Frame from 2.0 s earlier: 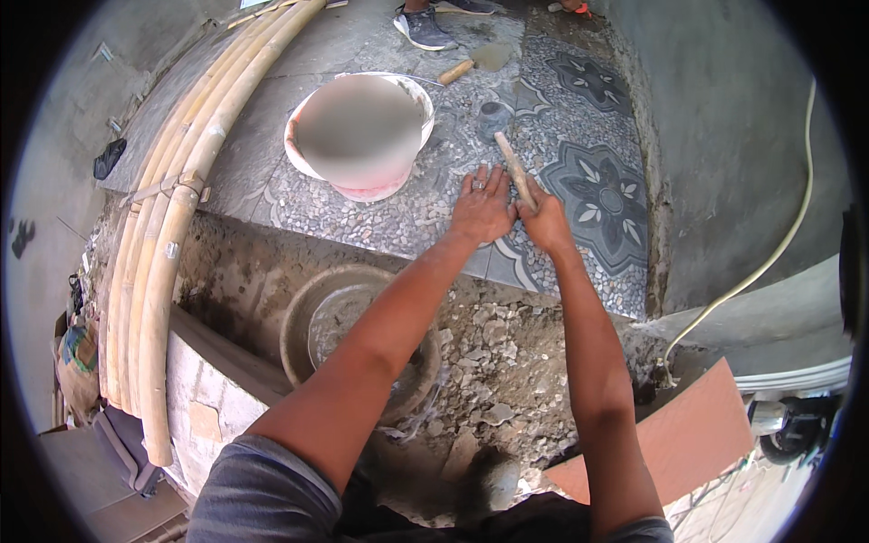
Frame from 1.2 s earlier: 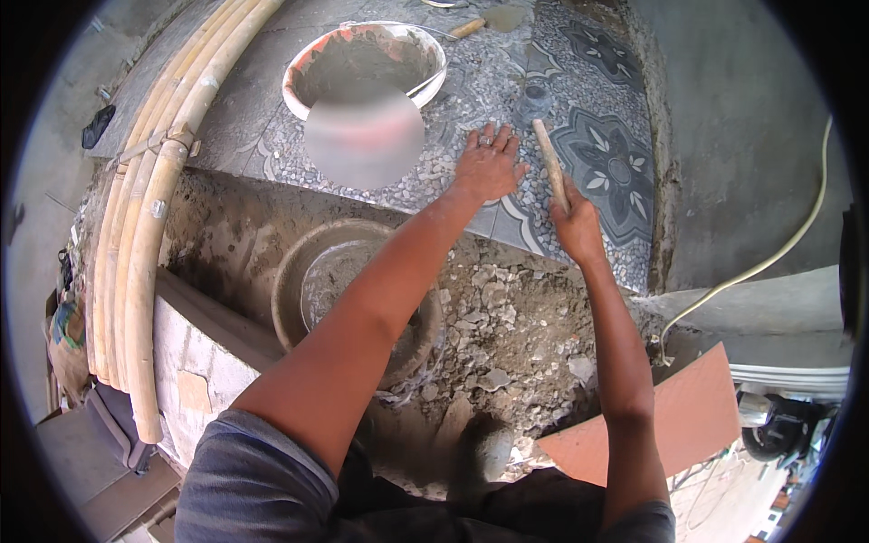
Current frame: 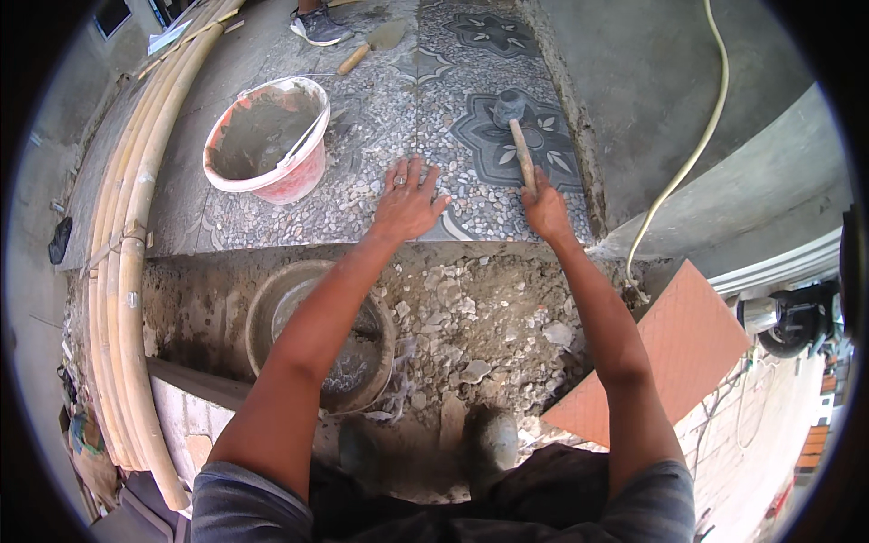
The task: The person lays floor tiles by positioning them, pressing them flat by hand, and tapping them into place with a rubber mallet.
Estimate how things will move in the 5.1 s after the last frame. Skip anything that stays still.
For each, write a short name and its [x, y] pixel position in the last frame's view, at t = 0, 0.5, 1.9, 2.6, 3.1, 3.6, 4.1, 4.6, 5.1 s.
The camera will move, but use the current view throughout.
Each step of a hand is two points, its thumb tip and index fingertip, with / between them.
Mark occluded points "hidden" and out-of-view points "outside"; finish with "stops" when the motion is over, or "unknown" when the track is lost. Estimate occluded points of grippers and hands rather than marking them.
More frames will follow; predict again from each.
rubber mallet with wooden handle: [519, 138] [551, 133] [555, 150] [548, 144] [560, 138] [507, 132] [551, 120] [549, 108] [551, 115]
left hand: [445, 198]/[431, 165] [453, 212]/[445, 178] stops
right hand: [527, 188]/[542, 168] [540, 174]/[554, 163] [551, 199]/[566, 182] [554, 193]/[568, 175] [560, 182]/[573, 167] [527, 182]/[536, 162] [545, 150]/[548, 145] [531, 148]/[546, 134] [537, 157]/[553, 144]

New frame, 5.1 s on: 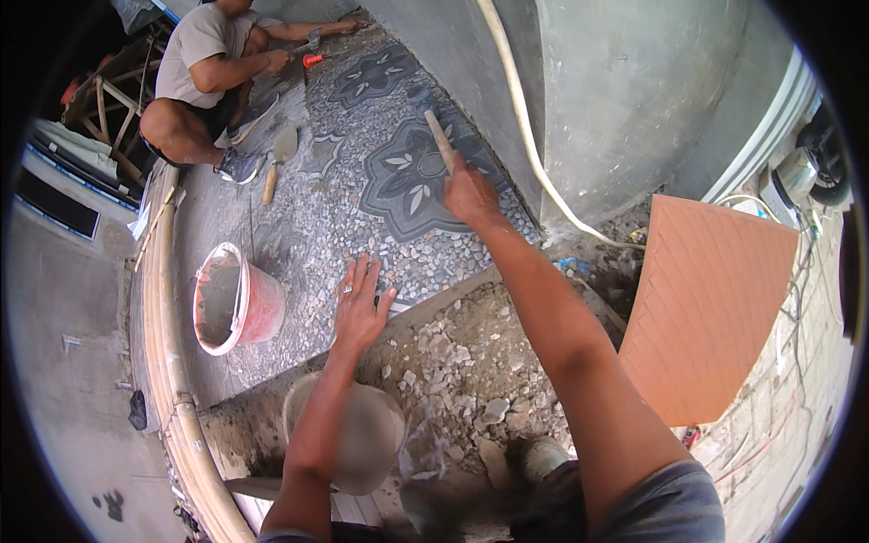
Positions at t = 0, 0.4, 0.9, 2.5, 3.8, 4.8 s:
rubber mallet with wooden handle: [437, 130] [441, 135] [440, 133] [472, 136] [447, 138] [446, 131]
left hand: [391, 290]/[374, 263] [395, 288]/[377, 261] [391, 290]/[374, 259] [408, 303]/[396, 267] [411, 119]/[392, 112] [411, 120]/[393, 112]
right hand: [448, 180]/[461, 154] [461, 185]/[472, 158] [465, 168]/[474, 141] [496, 178]/[505, 168] [468, 186]/[474, 172] [471, 173]/[478, 157]

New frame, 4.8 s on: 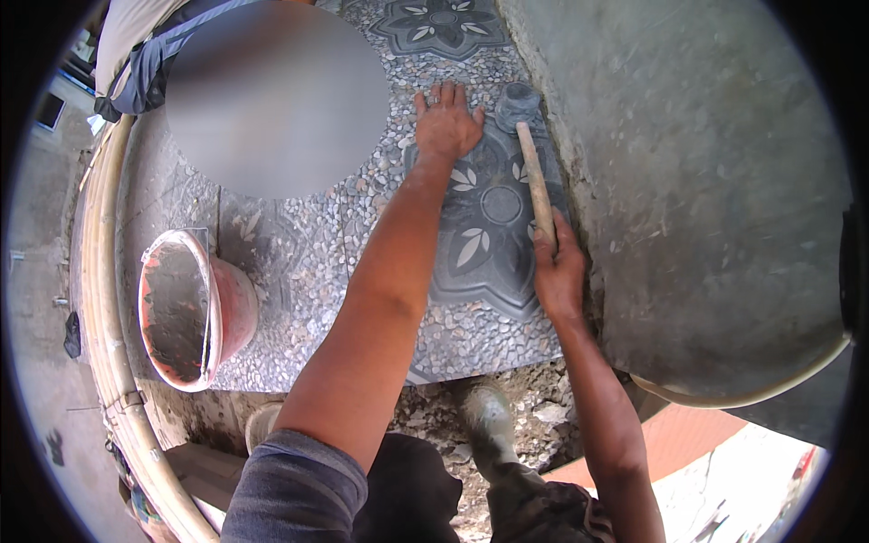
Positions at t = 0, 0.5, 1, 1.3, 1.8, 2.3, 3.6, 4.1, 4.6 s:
rubber mallet with wooden handle: [531, 159] [521, 108] [510, 92] [496, 94] [514, 111] [502, 96] [519, 122] [487, 145] [488, 195]
left hand: [479, 107]/[456, 82] [480, 108]/[456, 83] [481, 109]/[456, 83] [479, 108]/[455, 83] [478, 110]/[454, 85] [474, 113]/[452, 90] [404, 436]/[399, 388] [428, 490]/[424, 433] [414, 495]/[406, 443]
right hand: [541, 233]/[553, 210] [527, 161]/[542, 140] [518, 147]/[530, 124] [513, 145]/[525, 123] [522, 166]/[535, 144] [510, 151]/[524, 129] [529, 183]/[539, 159] [516, 214]/[528, 185] [528, 269]/[535, 234]

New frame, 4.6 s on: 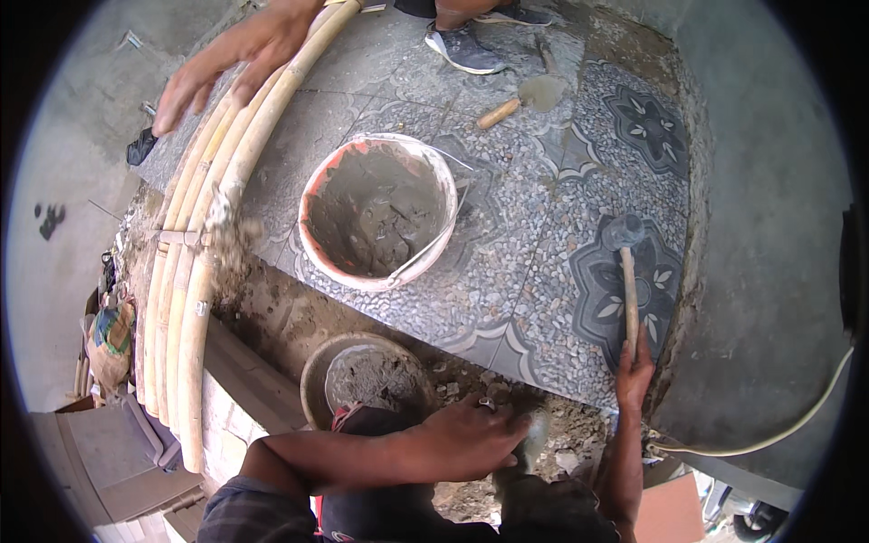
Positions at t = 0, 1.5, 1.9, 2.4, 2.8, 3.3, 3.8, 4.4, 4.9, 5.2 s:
rubber mallet with wooden handle: [629, 280] [612, 235] [630, 229] [626, 258] [621, 262] [663, 274] [663, 257] [648, 269] [640, 267] [629, 257]
left hand: [507, 462]/[521, 418] [504, 463]/[523, 421] [500, 461]/[516, 420] [507, 461]/[523, 420] [500, 463]/[516, 421] [510, 459]/[523, 417] [508, 468]/[521, 425] [504, 458]/[520, 417] [504, 456]/[515, 417] [490, 459]/[498, 417]
right hand: [627, 341]/[641, 321] [607, 292]/[623, 275] [622, 288]/[636, 267] [607, 321]/[627, 299] [620, 328]/[635, 307] [656, 324]/[668, 311] [649, 306]/[663, 293] [636, 333]/[646, 321] [618, 337]/[639, 316] [624, 329]/[640, 304]

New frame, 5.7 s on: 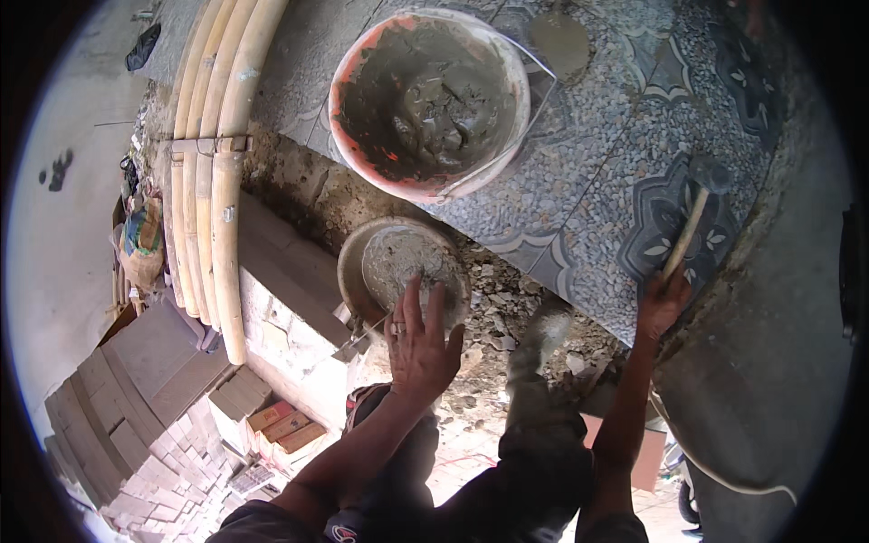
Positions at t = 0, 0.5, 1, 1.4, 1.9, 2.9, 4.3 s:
grey-brown mortar bucket with wire handle: [403, 277] [408, 284] [402, 427] [560, 483] hidden hidden [603, 178]
left hand: [458, 330]/[440, 287] [401, 352]/[398, 334] [361, 449]/[354, 451] unknown
right hand: [660, 278]/[685, 267] [492, 500]/[548, 472] [473, 476]/[522, 451] [490, 473]/[539, 446] [507, 479]/[549, 452] [503, 475]/[545, 451] [491, 465]/[536, 443]

